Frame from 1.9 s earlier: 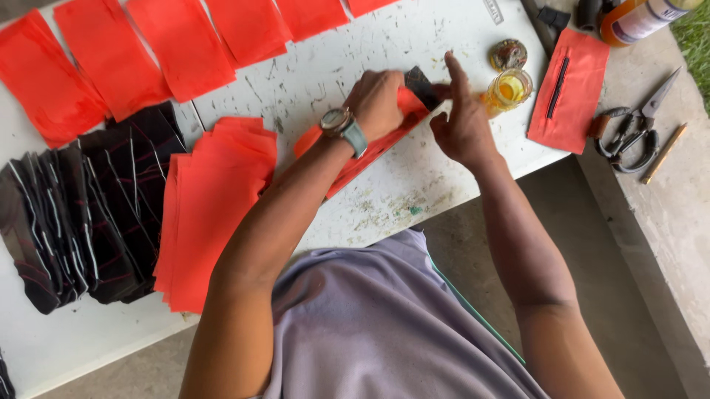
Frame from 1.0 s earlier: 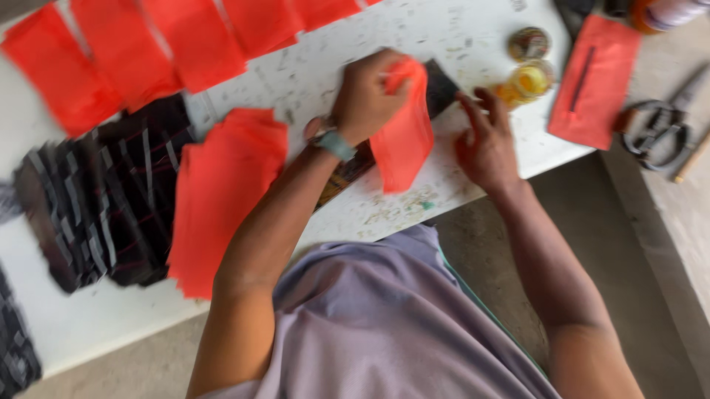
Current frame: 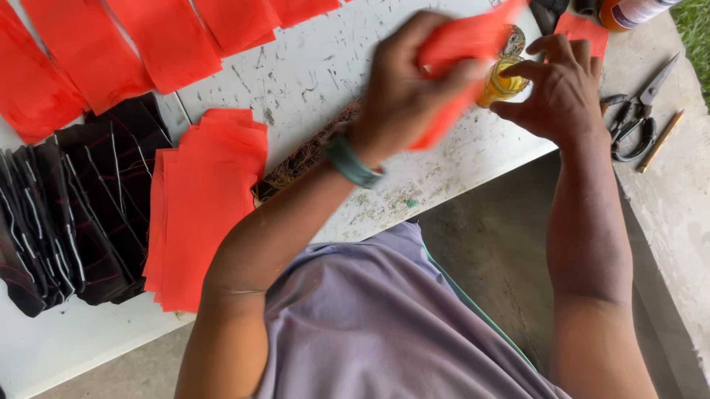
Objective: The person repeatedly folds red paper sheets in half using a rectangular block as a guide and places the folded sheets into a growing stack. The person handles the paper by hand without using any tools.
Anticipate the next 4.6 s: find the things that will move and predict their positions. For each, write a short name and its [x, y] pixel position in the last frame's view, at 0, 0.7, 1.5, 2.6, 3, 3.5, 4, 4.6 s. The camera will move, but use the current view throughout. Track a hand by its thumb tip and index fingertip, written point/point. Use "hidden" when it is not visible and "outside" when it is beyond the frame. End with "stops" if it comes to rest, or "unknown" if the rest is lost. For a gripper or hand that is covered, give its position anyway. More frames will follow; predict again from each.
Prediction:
red rectangular sheet: [460, 61] [413, 121] [354, 89] [350, 82] [350, 77] [348, 77] [352, 85] [357, 74]
left hand: [479, 69]/[471, 42] [375, 78]/[368, 71] [312, 45]/[301, 40] [308, 40]/[293, 30] [308, 35]/[292, 27] [311, 38]/[292, 29] [336, 48]/[325, 31] [341, 45]/[319, 19]
right hand: [496, 117]/[505, 83] [489, 116]/[496, 81] [498, 124]/[512, 86] [395, 192]/[390, 119] [393, 176]/[381, 111] [406, 166]/[376, 129] [420, 136]/[430, 81] [412, 122]/[422, 63]

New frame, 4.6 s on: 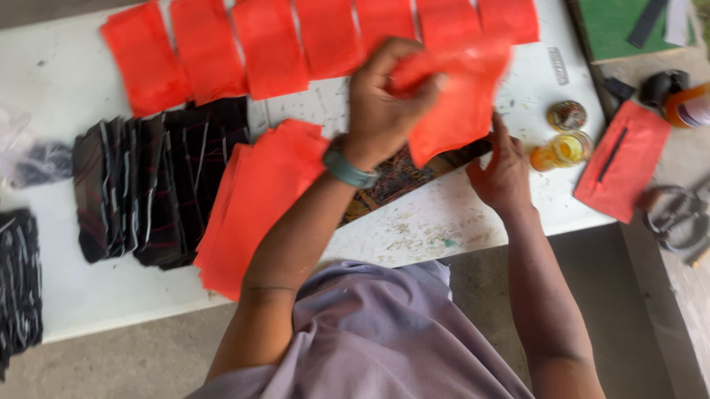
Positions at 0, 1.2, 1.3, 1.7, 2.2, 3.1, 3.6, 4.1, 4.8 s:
red rectangular sheet: [457, 98] [557, 2] outside outside outside outside [529, 31] stops
red rectangular sheet: [255, 216] [255, 216] [255, 216] [255, 216] [255, 216] [255, 216] [255, 216] [255, 216] [271, 215]
left hand: [442, 77]/[430, 54] outside outside outside outside outside [389, 75]/[402, 46] [343, 137]/[335, 101] [276, 145]/[273, 133]
right hand: [476, 161]/[497, 110] [700, 133]/outside outside outside outside outside [437, 122]/[439, 78] [408, 140]/[394, 114] [406, 140]/[406, 105]

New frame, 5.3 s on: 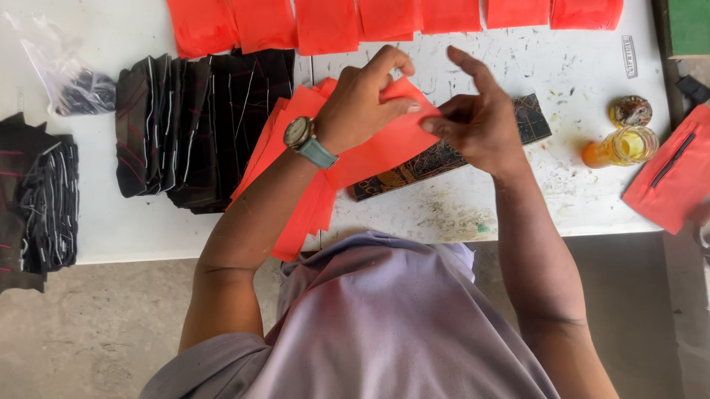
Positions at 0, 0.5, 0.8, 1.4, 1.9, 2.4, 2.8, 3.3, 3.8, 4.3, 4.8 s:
red rectangular sheet: [383, 139] [465, 133] [456, 139] [454, 132] [465, 136] [470, 137] [467, 135] stops
left hand: [414, 105]/[403, 70] [400, 135]/[425, 117] [402, 135]/[421, 121] [414, 157]/[400, 113] [425, 160]/[412, 99] [419, 152]/[404, 108] [412, 154]/[404, 102] [410, 153]/[397, 104] [414, 146]/[401, 101] [412, 146]/[399, 105] [411, 140]/[398, 102]
right hand: [426, 123]/[456, 50] [520, 123]/[543, 80] [511, 141]/[530, 96] [515, 131]/[549, 95] [606, 170]/[652, 127] [609, 184]/[640, 148] [628, 198]/[677, 138] [507, 205]/[526, 139] [440, 233]/[426, 172] [516, 184]/[517, 139] [469, 204]/[460, 165]

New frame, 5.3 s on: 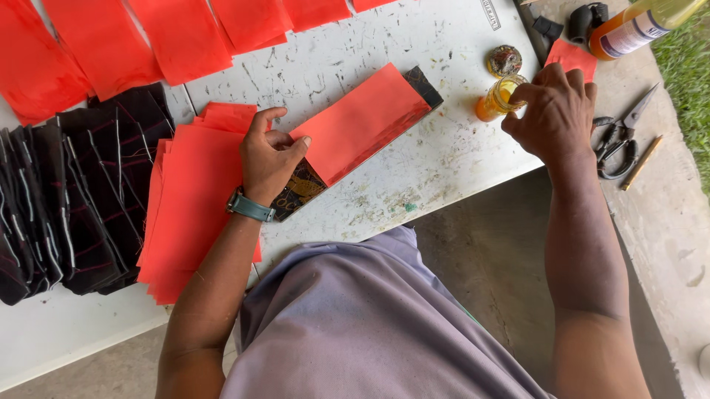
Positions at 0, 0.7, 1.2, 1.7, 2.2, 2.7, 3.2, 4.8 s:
red rectangular sheet: [361, 122] [354, 115] [367, 121] [353, 123] [502, 123] [359, 91] [355, 89] [384, 97]
left hand: [306, 138]/[283, 110] [299, 138]/[274, 105] [377, 88]/[363, 59] [428, 87]/[425, 93] [482, 70]/[484, 58] [306, 46]/[305, 41] [300, 47]/[295, 42] [350, 79]/[353, 71]
right hand: [507, 122]/[513, 107] [362, 220]/[336, 151] [387, 198]/[373, 158] [496, 128]/[508, 95] [536, 123]/[546, 100] [455, 188]/[456, 117] [397, 208]/[383, 141] [445, 126]/[450, 68]

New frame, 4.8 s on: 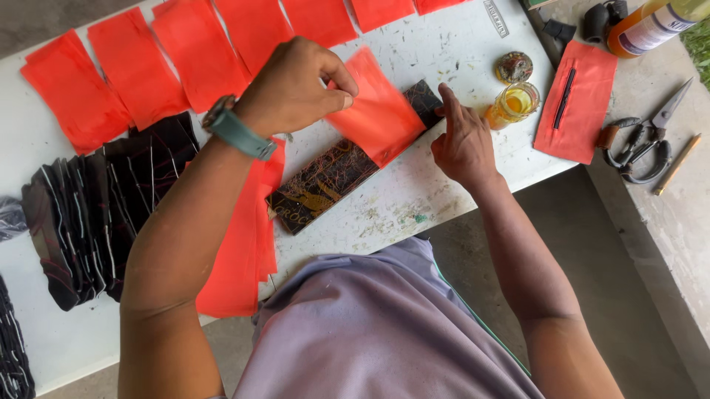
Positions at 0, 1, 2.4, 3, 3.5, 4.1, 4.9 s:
red rectangular sheet: [375, 111] [494, 7] [362, 136] [360, 139] [362, 137] [361, 139] [367, 132]
left hand: [342, 96]/[345, 89] outside [325, 156]/[301, 129] [321, 160]/[298, 133] [323, 158]/[300, 128] [316, 154]/[295, 125] [317, 123]/[299, 95]
right hand: [446, 135]/[446, 80] [514, 135]/[524, 104] [380, 231]/[352, 177] [412, 178]/[397, 128] [521, 128]/[525, 111] [416, 179]/[421, 115] [369, 227]/[355, 177]

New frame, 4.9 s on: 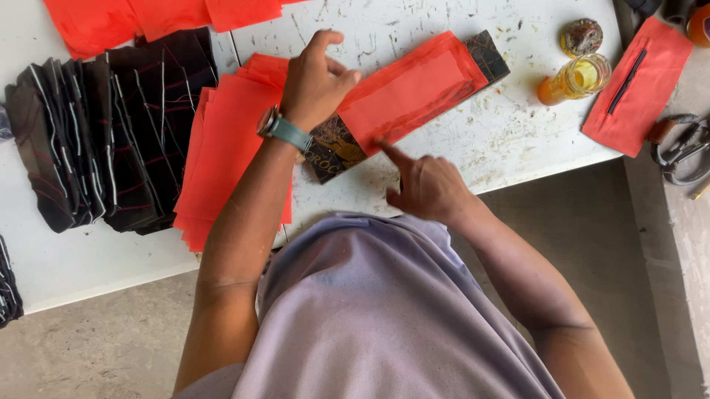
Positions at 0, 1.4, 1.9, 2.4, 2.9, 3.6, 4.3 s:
red rectangular sheet: [410, 92] [579, 118] [475, 88] [408, 70] [407, 58] stops
left hand: [356, 74]/[339, 38] [549, 131]/[627, 39] [453, 42]/outside [372, 18]/outside [370, 16]/outside stops
right hand: [396, 196]/[387, 140] [512, 102]/[533, 48] [564, 113]/[583, 80] [581, 131]/[599, 101] [434, 180]/[427, 112] [441, 156]/[422, 108] [446, 144]/[420, 116]

